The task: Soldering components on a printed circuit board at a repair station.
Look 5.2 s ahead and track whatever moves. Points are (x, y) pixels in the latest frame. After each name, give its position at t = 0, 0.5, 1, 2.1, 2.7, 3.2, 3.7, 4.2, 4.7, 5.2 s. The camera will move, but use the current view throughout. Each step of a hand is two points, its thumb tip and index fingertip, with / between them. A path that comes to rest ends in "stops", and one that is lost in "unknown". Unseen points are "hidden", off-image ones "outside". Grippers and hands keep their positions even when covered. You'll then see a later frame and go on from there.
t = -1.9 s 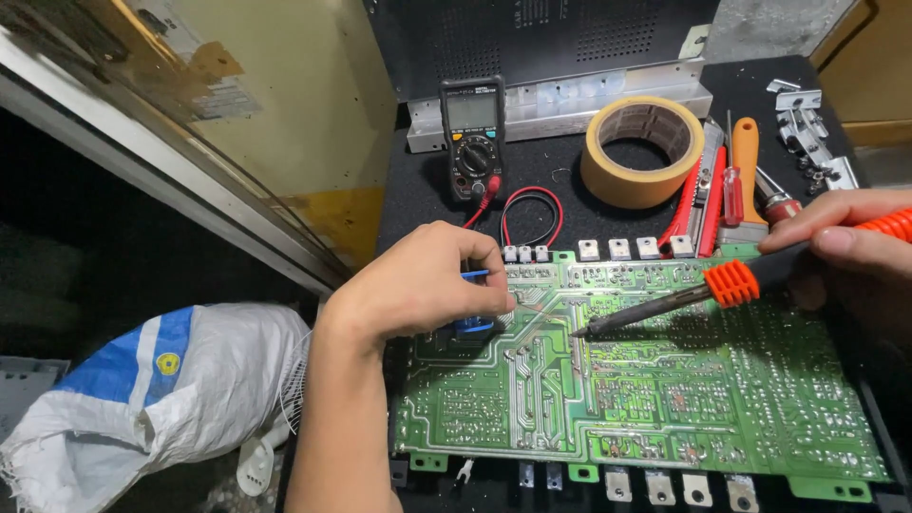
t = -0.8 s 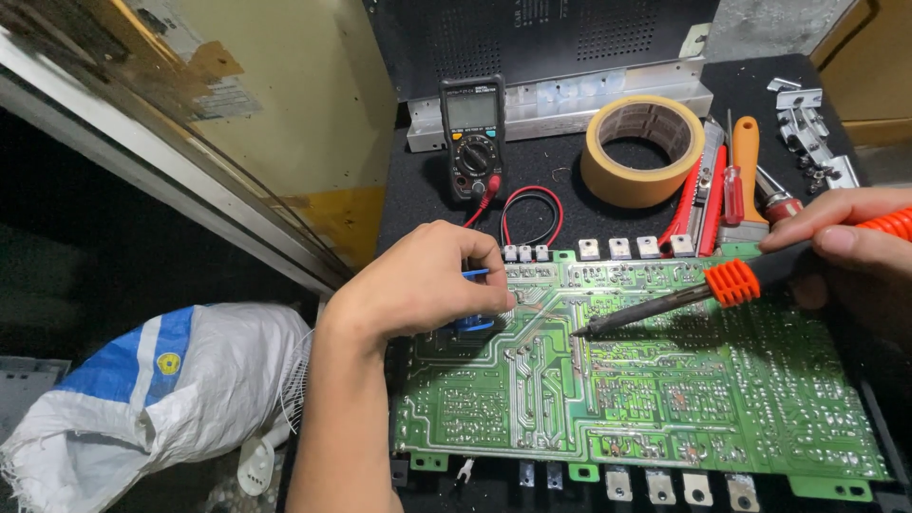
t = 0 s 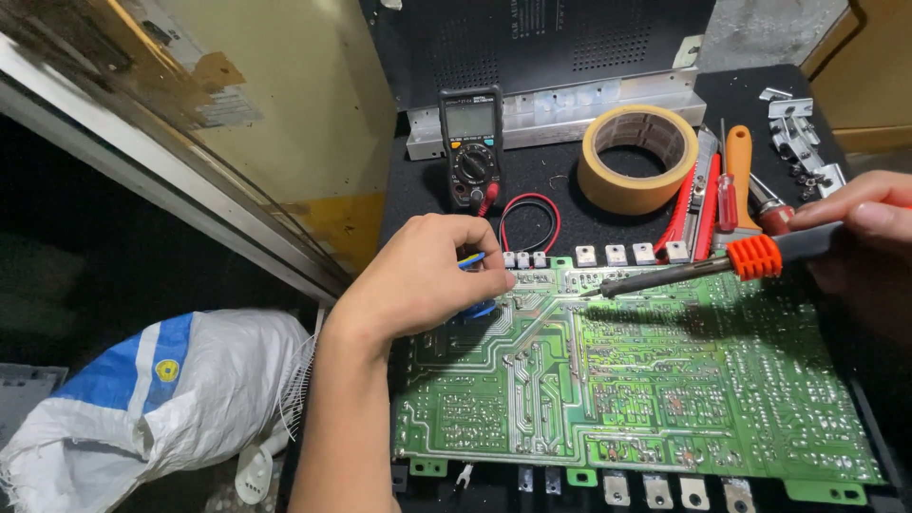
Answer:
orange and black soldering iron: (755, 258) (776, 230) (752, 263) (742, 269) (744, 269) (745, 269) (742, 270) (745, 270) (770, 259) (818, 202)
blue spool of solder wire: (475, 286) (479, 269) (489, 287) (490, 288) (489, 287) (490, 287) (489, 290) (490, 284) (491, 284) (479, 257)
left hand: (505, 280)/(495, 285) (515, 263)/(505, 261) (516, 289)/(512, 286) (517, 289)/(513, 289) (518, 287)/(511, 286) (515, 287)/(510, 288) (516, 291)/(511, 293) (524, 281)/(514, 284) (524, 281)/(514, 285) (510, 238)/(495, 246)
right hand: (846, 215)/(803, 227) (881, 180)/(835, 204) (845, 219)/(803, 236) (826, 223)/(788, 238) (831, 226)/(790, 243) (831, 223)/(790, 242) (826, 222)/(788, 238) (832, 224)/(790, 241) (865, 207)/(821, 234) outside/(863, 192)

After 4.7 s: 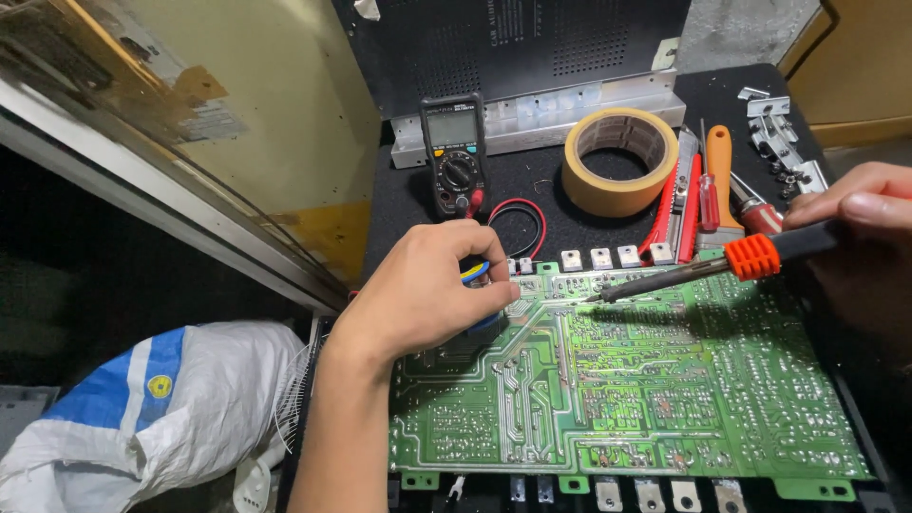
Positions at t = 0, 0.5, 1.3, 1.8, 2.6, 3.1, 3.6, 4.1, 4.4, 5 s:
orange and black soldering iron: (752, 256) (798, 198) (883, 122) (890, 120) (897, 118) outside outside outside outside outside
blue spool of solder wire: (477, 291) (465, 264) (455, 247) (453, 246) (462, 267) (458, 260) (424, 239) (570, 462) outside outside
left hand: (510, 287)/(500, 291) (495, 244)/(480, 253) (490, 221)/(474, 236) (486, 224)/(469, 241) (492, 264)/(480, 266) (490, 248)/(476, 253) (462, 216)/(450, 227) (608, 412)/(593, 430) outside outside
right hand: (841, 203)/(801, 231) (910, 149)/(841, 187) outside outside outside outside outside outside outside outside

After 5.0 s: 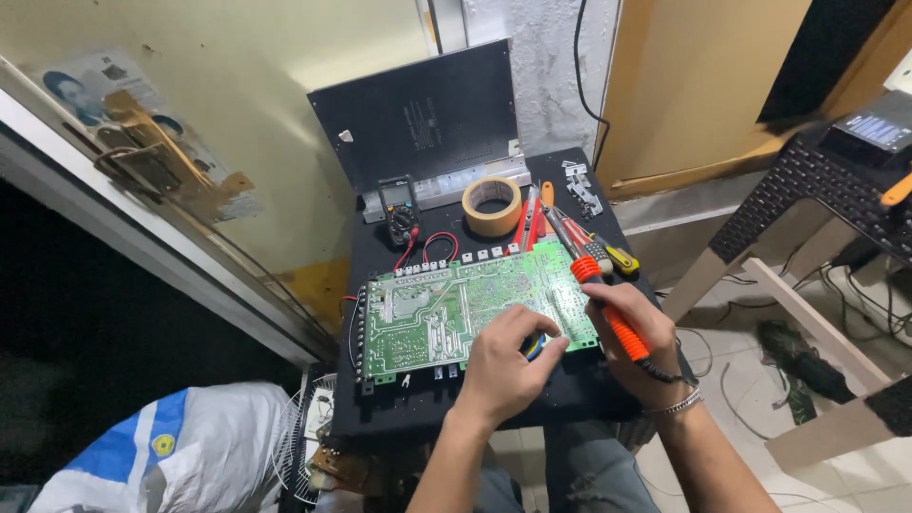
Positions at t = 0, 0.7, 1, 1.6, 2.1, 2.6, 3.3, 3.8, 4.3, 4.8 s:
orange and black soldering iron: (587, 271) (641, 325) (655, 311) (646, 322) (646, 324) (639, 332) stops
blue spool of solder wire: (534, 346) (530, 323) (528, 323) (529, 326) stops
left hand: (563, 339)/(555, 341) (533, 313)/(528, 315) (531, 312)/(527, 318) stops
right hand: (591, 311)/(588, 289) (674, 336)/(665, 320) (690, 313)/(677, 307) (681, 322)/(667, 317) (679, 325)/(666, 319) (671, 337)/(662, 330) stops

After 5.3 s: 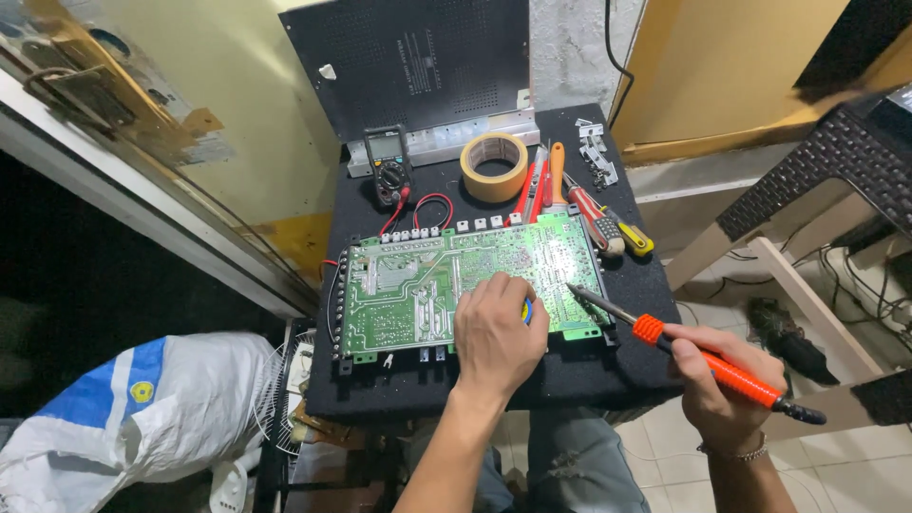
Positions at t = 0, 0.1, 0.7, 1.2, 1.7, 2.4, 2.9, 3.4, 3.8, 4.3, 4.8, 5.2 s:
orange and black soldering iron: (650, 329) (653, 330) (654, 330) (651, 331) (652, 330) (665, 327) (676, 307) (683, 268) (692, 265) (694, 257) (679, 263) (666, 259)
blue spool of solder wire: (527, 311) (526, 310) (530, 315) (531, 314) (531, 315) (529, 313) (509, 315) (299, 388) (319, 375) (322, 383) (323, 382) (325, 373)
left hand: (535, 300)/(527, 305) (534, 300)/(526, 305) (535, 305)/(529, 307) (537, 304)/(530, 307) (537, 305)/(530, 307) (536, 302)/(530, 305) (526, 294)/(520, 301) (259, 382)/(267, 384) (283, 373)/(289, 376) (288, 379)/(290, 382) (289, 371)/(291, 379) (293, 367)/(299, 372)
right hand: (686, 339)/(675, 328) (692, 341)/(680, 328) (692, 343)/(682, 328) (688, 341)/(676, 330) (690, 337)/(676, 326) (709, 340)/(694, 327) (719, 328)/(703, 307) (733, 285)/(712, 272) (743, 283)/(720, 269) (732, 279)/(724, 265) (712, 285)/(708, 275) (696, 282)/(694, 267)

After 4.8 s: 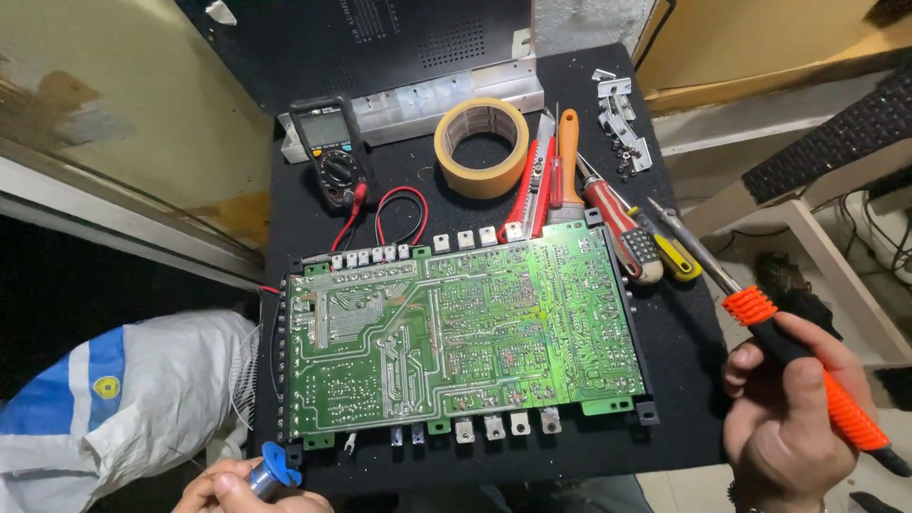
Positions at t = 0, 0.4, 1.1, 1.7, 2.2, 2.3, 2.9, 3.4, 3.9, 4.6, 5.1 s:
orange and black soldering iron: (751, 308) (736, 306) (754, 314) (754, 320) (759, 323) (759, 327) (696, 441) (679, 425) (687, 407) (781, 449) (767, 462)
blue spool of solder wire: (269, 475) (269, 470) (264, 469) (265, 470) (253, 486) outside outside outside outside (557, 444) (556, 443)
left hand: (217, 475)/(224, 476) (220, 474)/(231, 475) (230, 463)/(232, 467) (229, 464)/(237, 466) (210, 481)/(228, 483) outside outside outside outside (577, 426)/(562, 437) (571, 426)/(559, 434)
right hand: (810, 359)/(789, 324) (788, 359)/(772, 315) (799, 369)/(780, 322) (806, 371)/(784, 326) (811, 377)/(790, 330) (815, 378)/(790, 331) (687, 502)/(702, 477) (674, 486)/(682, 462) (689, 466)/(700, 441) (861, 486)/(826, 442) (839, 494)/(805, 455)

